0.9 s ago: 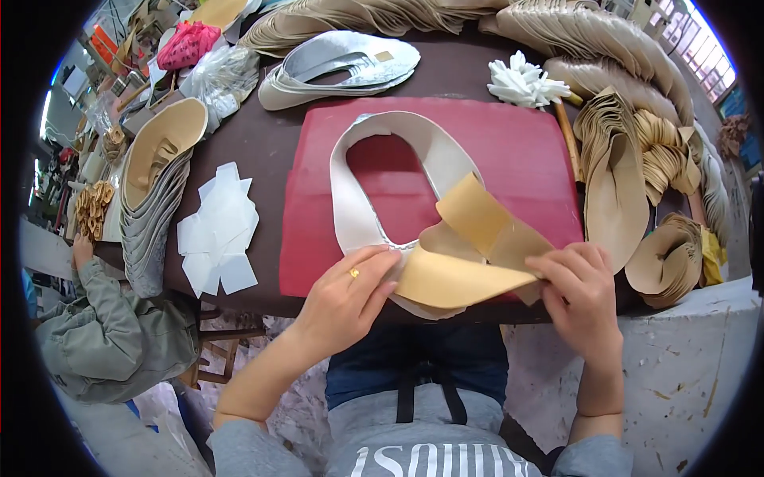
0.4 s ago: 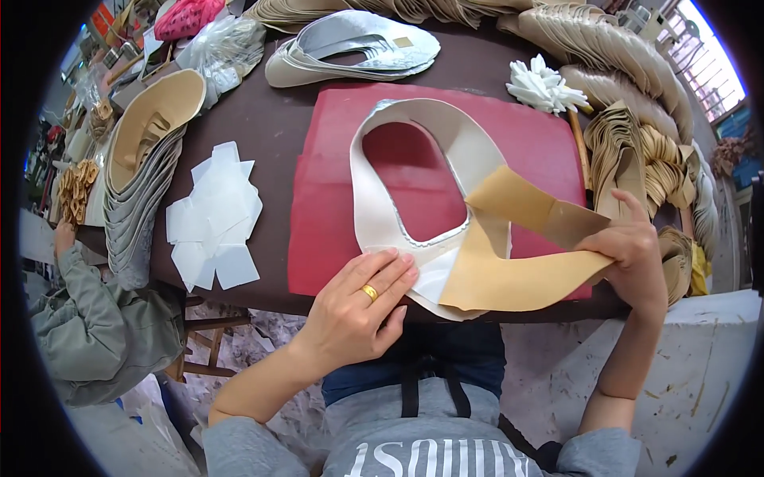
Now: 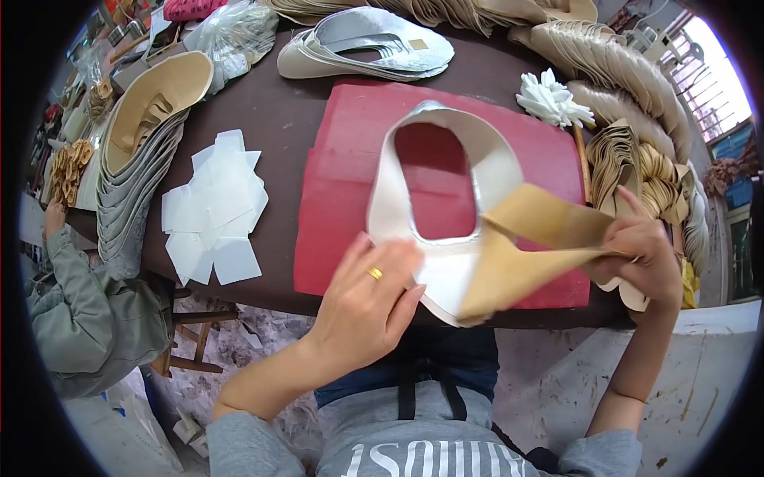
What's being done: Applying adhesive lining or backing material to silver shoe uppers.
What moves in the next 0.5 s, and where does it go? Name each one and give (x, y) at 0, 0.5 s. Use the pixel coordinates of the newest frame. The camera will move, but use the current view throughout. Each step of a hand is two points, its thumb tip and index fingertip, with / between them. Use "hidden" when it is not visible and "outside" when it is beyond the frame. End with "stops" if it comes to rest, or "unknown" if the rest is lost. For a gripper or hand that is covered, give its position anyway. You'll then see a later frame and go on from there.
tan shoe lining piece: (525, 253) (550, 272)
silver shoe upper with white inner side: (442, 217) (460, 208)
left hand: (409, 295)/(423, 258) (465, 314)/(465, 260)
right hand: (601, 270)/(606, 265) (616, 300)/(635, 290)

